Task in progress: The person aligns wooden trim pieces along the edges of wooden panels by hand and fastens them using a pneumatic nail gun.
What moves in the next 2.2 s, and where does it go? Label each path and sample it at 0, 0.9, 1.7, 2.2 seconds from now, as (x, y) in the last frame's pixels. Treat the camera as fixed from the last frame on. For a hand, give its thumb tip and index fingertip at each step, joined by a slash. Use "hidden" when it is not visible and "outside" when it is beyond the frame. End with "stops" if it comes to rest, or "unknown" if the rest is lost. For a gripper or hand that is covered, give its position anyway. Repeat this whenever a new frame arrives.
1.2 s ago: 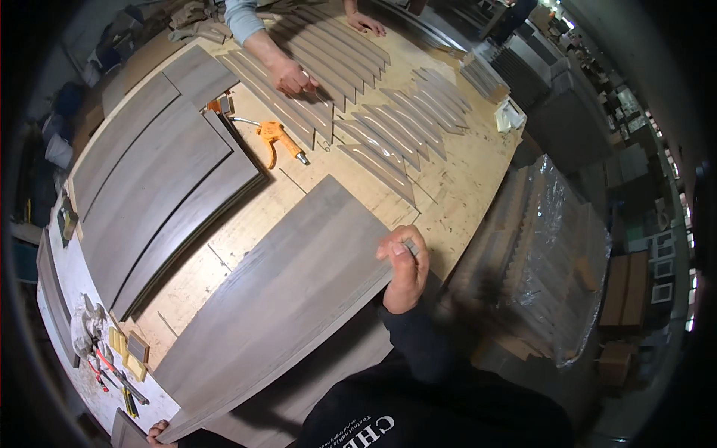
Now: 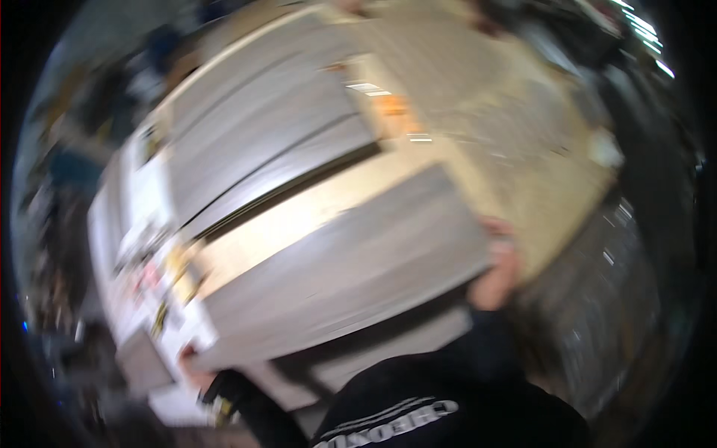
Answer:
gray-brown framed wooden door panel: (353, 310) (357, 344) (362, 299) (369, 304)
left hand: (180, 353)/(181, 343) (222, 359)/(242, 346) (296, 373)/(282, 363) (281, 374)/(275, 372)
right hand: (497, 245)/(490, 222) (560, 245)/(527, 235) (482, 289)/(487, 267) (491, 293)/(495, 281)

